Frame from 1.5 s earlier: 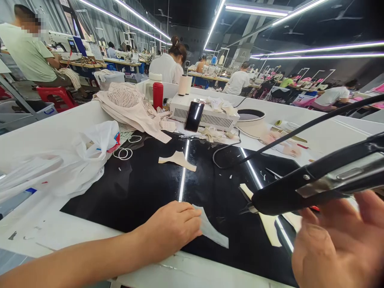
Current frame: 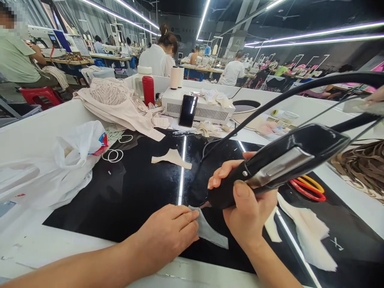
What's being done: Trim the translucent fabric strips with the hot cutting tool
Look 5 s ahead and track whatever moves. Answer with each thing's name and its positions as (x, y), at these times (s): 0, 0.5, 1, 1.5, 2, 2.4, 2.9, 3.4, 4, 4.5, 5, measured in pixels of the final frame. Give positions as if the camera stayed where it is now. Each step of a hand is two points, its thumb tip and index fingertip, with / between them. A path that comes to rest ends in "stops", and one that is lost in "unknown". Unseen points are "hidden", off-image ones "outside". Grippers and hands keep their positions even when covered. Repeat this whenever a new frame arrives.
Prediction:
black hot cutting tool: (279, 166) (274, 165) (271, 164) (262, 161) (345, 202) (362, 219) (365, 213) (348, 215) (349, 217) (373, 217) (362, 216)
translucent gray fabric strip: (203, 226) (202, 226) (202, 226) (202, 226) (200, 223) (203, 225) (217, 238) (221, 243) stops
left hand: (199, 234)/(195, 227) (200, 233)/(195, 228) (200, 232)/(195, 228) (203, 241)/(196, 229) (202, 248)/(201, 229) (202, 245)/(201, 230) (222, 243)/(218, 234) (221, 241)/(218, 240) (222, 253)/(220, 237) (221, 254)/(218, 236) (221, 254)/(221, 240)
right hand: (232, 177)/(244, 159) (228, 181)/(240, 159) (226, 178)/(238, 160) (218, 178)/(232, 161) (281, 213)/(289, 186) (296, 232)/(305, 200) (314, 234)/(317, 206) (305, 239)/(308, 215) (308, 244)/(309, 218) (317, 239)/(324, 205) (304, 235)/(317, 205)

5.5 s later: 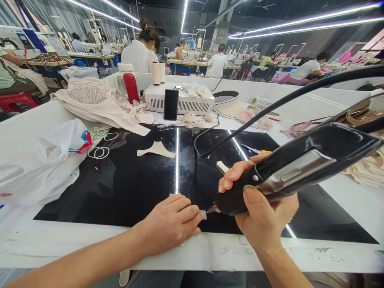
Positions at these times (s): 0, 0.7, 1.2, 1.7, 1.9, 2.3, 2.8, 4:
black hot cutting tool: (295, 168) (281, 168) (289, 176) (244, 165) (203, 163) (200, 163) (194, 157) (194, 157)
translucent gray fabric strip: (203, 214) (203, 215) (203, 215) (176, 209) (168, 213) (167, 208) (167, 211) (169, 214)
left hand: (201, 227)/(202, 215) (201, 227)/(203, 216) (201, 227)/(204, 217) (151, 223)/(154, 208) (155, 231)/(155, 215) (151, 211)/(152, 210) (149, 214)/(151, 211) (153, 227)/(159, 217)
right hand: (241, 184)/(255, 163) (238, 182)/(249, 165) (241, 189)/(250, 169) (203, 186)/(213, 160) (168, 187)/(183, 160) (166, 182)/(183, 157) (158, 177)/(175, 155) (156, 178)/(173, 156)

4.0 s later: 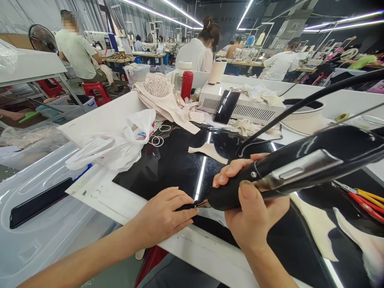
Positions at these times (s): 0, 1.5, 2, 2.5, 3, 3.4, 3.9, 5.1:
black hot cutting tool: (300, 169) (323, 188) (354, 193) (349, 183) (317, 165) (319, 169) (320, 170) (344, 187)
translucent gray fabric strip: (211, 214) (212, 210) (220, 209) (223, 209) (223, 210) (224, 210) (223, 211) (219, 205)
left hand: (194, 218)/(200, 212) (188, 213)/(193, 213) (204, 221)/(222, 203) (207, 225)/(225, 202) (208, 230)/(225, 199) (210, 231)/(226, 199) (209, 231)/(225, 199) (206, 226)/(218, 206)
right hand: (237, 177)/(255, 160) (261, 195)/(284, 165) (280, 192)/(303, 172) (294, 182)/(314, 161) (267, 168)/(287, 154) (270, 171)/(289, 156) (267, 172)/(287, 159) (285, 189)/(299, 167)

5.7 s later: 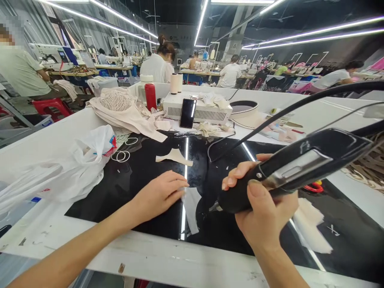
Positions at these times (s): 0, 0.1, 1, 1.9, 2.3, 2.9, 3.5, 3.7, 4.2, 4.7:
black hot cutting tool: (294, 170) (287, 168) (262, 161) (274, 176) (273, 186) (293, 178) (297, 167) (280, 165) (273, 171) (277, 175)
translucent gray fabric strip: (191, 202) (192, 203) (192, 207) (191, 209) (191, 210) (198, 200) (199, 207) stops
left hand: (183, 191)/(190, 188) (193, 209)/(199, 194) (195, 236)/(201, 198) (194, 238)/(203, 198) (194, 238)/(203, 201) (190, 216)/(195, 207) (193, 204)/(199, 206) (194, 215)/(200, 212) (192, 222)/(201, 215) (191, 222)/(200, 215)
right hand: (246, 176)/(260, 159) (241, 174)/(255, 156) (223, 169)/(236, 154) (230, 186)/(240, 166) (231, 199)/(241, 174) (246, 183)/(262, 166) (251, 171)/(267, 157) (235, 174)/(249, 156) (228, 183)/(241, 163) (230, 187)/(244, 166)

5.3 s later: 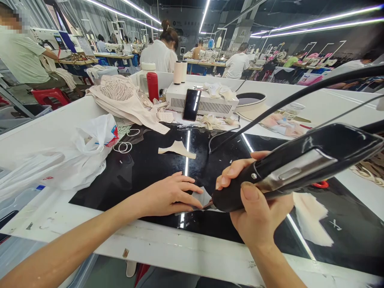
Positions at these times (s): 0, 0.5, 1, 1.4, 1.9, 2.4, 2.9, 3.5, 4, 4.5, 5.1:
black hot cutting tool: (296, 167) (298, 168) (300, 168) (300, 168) (299, 168) (294, 170) (297, 173) (283, 171) (272, 172) (266, 176) (322, 171)
translucent gray fabric strip: (203, 198) (204, 198) (204, 198) (204, 198) (204, 198) (201, 197) (201, 198) (196, 202) (190, 205) (186, 209) (203, 202)
left hand: (193, 211)/(203, 211) (193, 211)/(204, 212) (193, 211)/(203, 211) (193, 212)/(203, 212) (193, 212)/(203, 212) (192, 213)/(201, 212) (192, 213)/(203, 209) (190, 216)/(202, 209) (183, 222)/(200, 213) (182, 225)/(201, 212) (193, 227)/(206, 211)
right hand: (239, 180)/(254, 158) (241, 181)/(255, 158) (242, 180)/(257, 159) (242, 181)/(257, 159) (238, 180)/(255, 160) (237, 182)/(252, 160) (239, 185)/(256, 161) (227, 182)/(244, 161) (221, 187)/(239, 161) (214, 191)/(231, 164) (265, 174)/(285, 155)

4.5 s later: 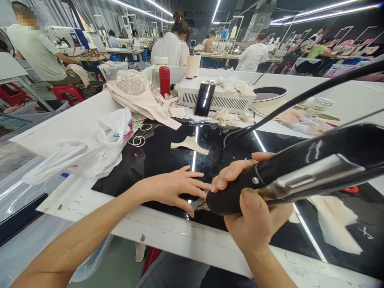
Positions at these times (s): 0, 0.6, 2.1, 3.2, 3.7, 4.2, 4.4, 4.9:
black hot cutting tool: (301, 170) (367, 169) (381, 178) outside outside outside outside outside
translucent gray fabric strip: (198, 202) (217, 197) (218, 198) (234, 202) (234, 202) (228, 202) (226, 202) (212, 199)
left hand: (195, 217)/(213, 207) (206, 220)/(219, 206) (206, 218)/(219, 208) (224, 219)/(236, 207) (225, 219)/(238, 209) (223, 217)/(239, 210) (224, 218)/(237, 211) (212, 186)/(220, 181)
right hand: (239, 184)/(256, 158) (295, 169)/(319, 151) (293, 176)/(317, 161) (319, 180)/(342, 162) (320, 179)/(339, 164) (322, 181)/(338, 164) (313, 181)/(329, 163) (316, 182)/(334, 162)

